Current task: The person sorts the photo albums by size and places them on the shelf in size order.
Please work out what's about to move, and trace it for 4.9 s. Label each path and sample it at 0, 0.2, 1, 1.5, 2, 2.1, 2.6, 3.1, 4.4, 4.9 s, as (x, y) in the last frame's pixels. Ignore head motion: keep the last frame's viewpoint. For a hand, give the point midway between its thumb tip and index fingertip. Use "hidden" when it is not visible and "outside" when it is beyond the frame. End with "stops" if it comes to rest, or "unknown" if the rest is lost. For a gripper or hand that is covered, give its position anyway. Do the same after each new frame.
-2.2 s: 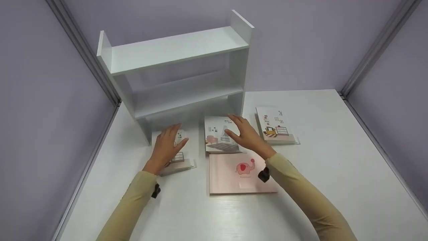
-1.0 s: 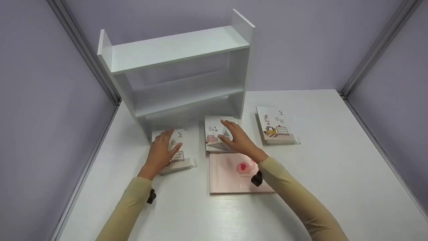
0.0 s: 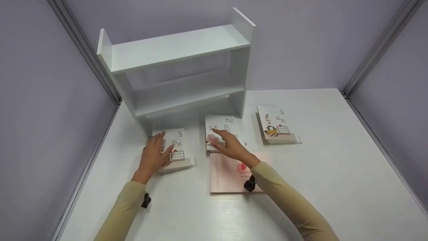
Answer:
left hand: (170, 138) (168, 139) (161, 142) (159, 144) (159, 145) (159, 145) (159, 146) (159, 146) (160, 148) (161, 149)
right hand: (212, 135) (210, 137) (203, 142) (200, 144) (197, 146) (196, 147) (193, 152) (193, 156) (191, 155) (190, 152)

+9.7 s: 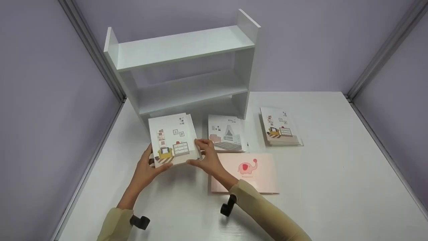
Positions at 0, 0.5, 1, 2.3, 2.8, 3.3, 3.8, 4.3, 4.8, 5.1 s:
white photo album with yellow armchair cover: (173, 140) (172, 139) (172, 138) (170, 131) (168, 129) (167, 126) (167, 124) (164, 121) (163, 117) (162, 115)
left hand: (164, 150) (164, 150) (164, 149) (161, 146) (160, 144) (159, 142) (158, 141) (156, 139) (156, 137) (154, 135)
right hand: (192, 148) (192, 148) (192, 147) (192, 141) (191, 139) (191, 137) (190, 136) (190, 134) (190, 131) (190, 129)

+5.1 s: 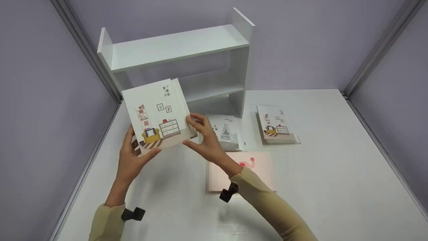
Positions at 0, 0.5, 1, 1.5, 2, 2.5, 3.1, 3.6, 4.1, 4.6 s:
white photo album with yellow armchair cover: (157, 115) (155, 111) (151, 107) (149, 102) (147, 97) (145, 94) (144, 89) (144, 87) (142, 85) (141, 82)
left hand: (150, 135) (147, 131) (144, 127) (142, 122) (140, 116) (138, 113) (133, 108) (131, 107) (129, 103) (127, 99)
right hand: (186, 129) (185, 126) (184, 122) (182, 117) (180, 112) (178, 108) (179, 106) (178, 103) stops

